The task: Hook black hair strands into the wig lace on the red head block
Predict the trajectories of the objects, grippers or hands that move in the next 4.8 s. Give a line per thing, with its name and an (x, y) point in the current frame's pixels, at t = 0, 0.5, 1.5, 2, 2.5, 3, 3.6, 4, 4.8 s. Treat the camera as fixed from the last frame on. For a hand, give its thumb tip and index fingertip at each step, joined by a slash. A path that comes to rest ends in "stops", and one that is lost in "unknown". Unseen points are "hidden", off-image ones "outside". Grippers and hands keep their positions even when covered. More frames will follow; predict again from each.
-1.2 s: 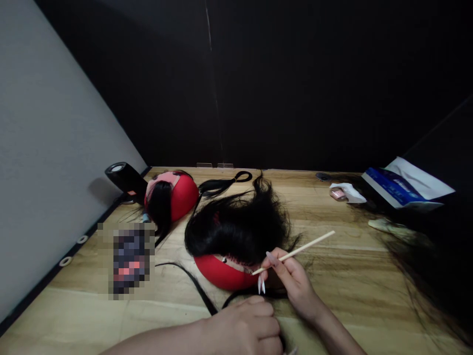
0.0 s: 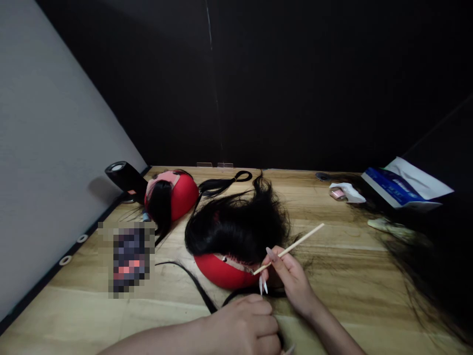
wooden-handled ventilating hook: (289, 248) (290, 250) (293, 249) (283, 246) (285, 249) (306, 252) (301, 238) (340, 198) hidden
long bundle of black hair strands: (212, 309) (213, 310) (210, 305) (205, 300) (206, 300) (205, 301) (202, 302) (204, 306) (200, 299)
left hand: (292, 349)/(266, 348) outside/(267, 353) (289, 350)/(261, 347) (275, 329)/(256, 332) (275, 331)/(256, 335) (277, 331)/(257, 335) (275, 331)/(257, 333) outside/(257, 353) (265, 316)/(248, 324)
right hand: (269, 251)/(264, 267) (270, 253)/(264, 266) (270, 255)/(263, 270) (267, 249)/(265, 267) (267, 249)/(268, 267) (278, 257)/(272, 269) (276, 240)/(272, 252) (300, 216)/(290, 231) unknown

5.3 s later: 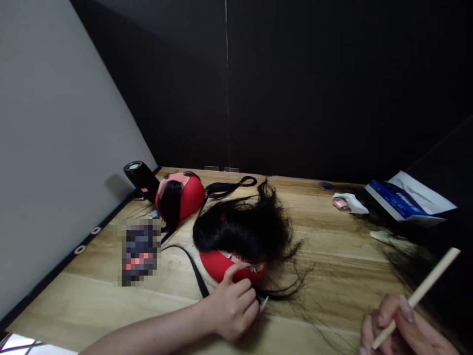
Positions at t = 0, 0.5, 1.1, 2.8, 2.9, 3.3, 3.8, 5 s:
wooden-handled ventilating hook: hidden (426, 292) (384, 285) hidden (357, 201) (294, 295) (295, 296) (287, 293)
long bundle of black hair strands: (206, 293) (211, 296) (213, 304) (206, 299) stops
left hand: (260, 299)/(248, 310) (277, 308)/(263, 312) (280, 350)/(261, 341) (271, 338)/(249, 329) (271, 340)/(249, 330) (270, 340)/(252, 333) stops

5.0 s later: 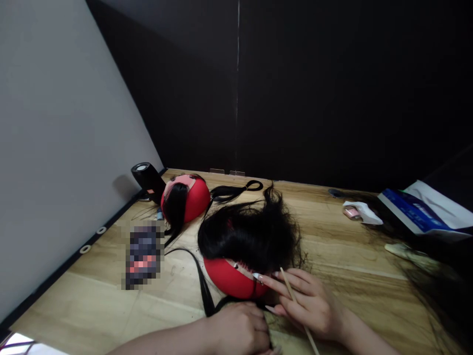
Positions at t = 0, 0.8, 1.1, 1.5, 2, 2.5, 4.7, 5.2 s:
wooden-handled ventilating hook: (298, 310) (294, 313) (292, 314) (290, 308) (286, 298) (283, 292) (276, 236) (273, 216)
left hand: outside/(258, 350) outside/(257, 352) outside/(257, 353) outside/(257, 351) outside/(257, 349) outside/(257, 350) (278, 345)/(282, 333) (279, 347)/(285, 331)
right hand: (279, 305)/(287, 306) (276, 303)/(282, 307) (276, 299)/(277, 304) (272, 297)/(274, 301) (266, 285)/(266, 286) (266, 281)/(267, 284) (257, 221)/(245, 218) (256, 215)/(254, 215)

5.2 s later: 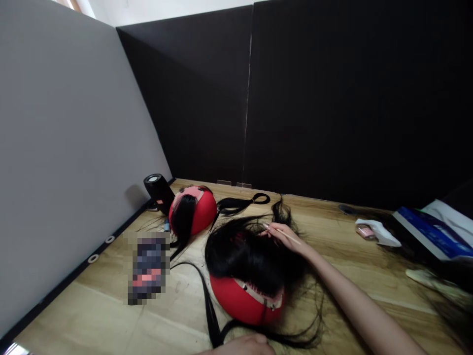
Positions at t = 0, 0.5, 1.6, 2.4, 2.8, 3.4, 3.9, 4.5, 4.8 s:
wooden-handled ventilating hook: (282, 233) (377, 219) (306, 249) (410, 322) (390, 329) (342, 326) (340, 333) stops
long bundle of black hair strands: (217, 339) (215, 337) (216, 334) outside (219, 311) stops
left hand: outside outside outside outside outside outside outside outside (276, 353)/outside
right hand: (265, 230)/(262, 231) (336, 201)/(328, 213) (283, 227)/(277, 224) (391, 278)/(336, 256) (329, 295)/(318, 301) (296, 310)/(295, 313) (294, 311)/(292, 316) stops

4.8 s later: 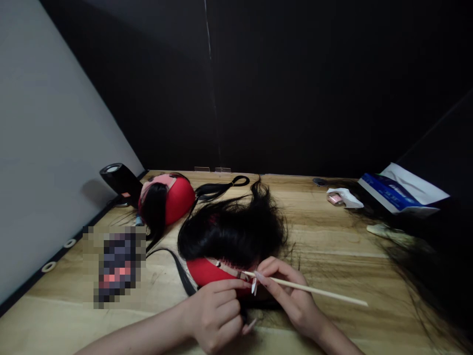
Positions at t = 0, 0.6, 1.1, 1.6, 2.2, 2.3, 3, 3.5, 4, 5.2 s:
wooden-handled ventilating hook: (305, 288) (296, 271) (297, 263) (299, 262) (294, 262) (294, 261) (302, 263) (295, 258) (287, 257) (284, 260)
long bundle of black hair strands: (191, 291) (191, 291) (191, 281) (194, 286) (199, 303) (194, 294) (197, 296) (200, 308) (201, 311) (202, 311)
left hand: (247, 320)/(230, 327) (249, 319)/(231, 327) (242, 304)/(243, 292) (241, 287)/(242, 273) (261, 327)/(248, 330) (250, 311)/(248, 304) (240, 285)/(240, 270) (257, 335)/(250, 337) (279, 334)/(261, 340) (281, 332)/(259, 340)
right hand: (264, 277)/(262, 283) (267, 266)/(259, 277) (267, 262)/(261, 275) (267, 260)/(263, 276) (267, 259)/(260, 269) (267, 259)/(260, 270) (265, 261)/(266, 280) (265, 257)/(261, 272) (266, 257)/(258, 266) (267, 259)/(260, 264)

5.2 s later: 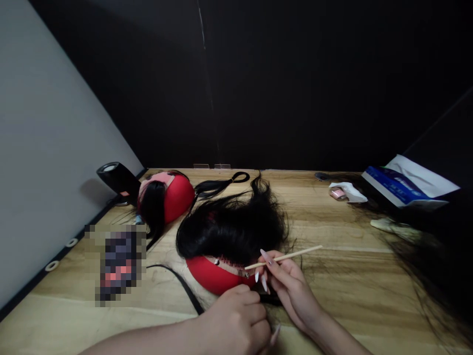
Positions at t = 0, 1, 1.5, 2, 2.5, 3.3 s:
left hand: (281, 331)/(259, 338) outside/(262, 354) outside outside outside outside/(258, 352)
right hand: (266, 257)/(259, 262) (265, 262)/(261, 270) stops

